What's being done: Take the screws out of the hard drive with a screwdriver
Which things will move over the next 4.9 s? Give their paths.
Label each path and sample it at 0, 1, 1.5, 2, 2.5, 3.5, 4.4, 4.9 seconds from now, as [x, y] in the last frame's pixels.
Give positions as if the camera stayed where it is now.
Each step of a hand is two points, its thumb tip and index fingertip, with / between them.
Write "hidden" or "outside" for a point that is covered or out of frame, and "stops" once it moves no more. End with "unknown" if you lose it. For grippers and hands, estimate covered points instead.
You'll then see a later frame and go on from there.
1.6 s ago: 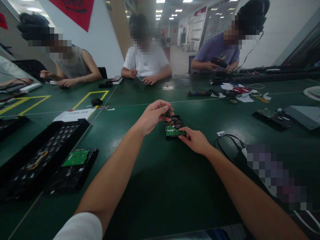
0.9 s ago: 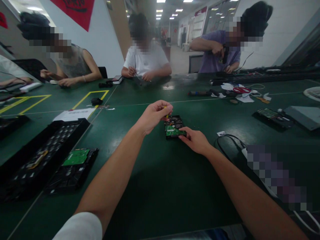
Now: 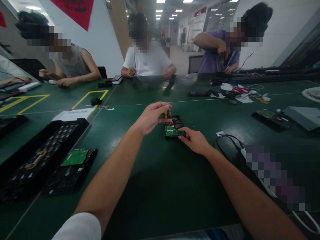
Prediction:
left hand: [171, 108]/[171, 108] [174, 110]/[175, 111] [172, 108]/[172, 111] [169, 108]/[170, 110] [172, 108]/[174, 112] [168, 106]/[172, 114] stops

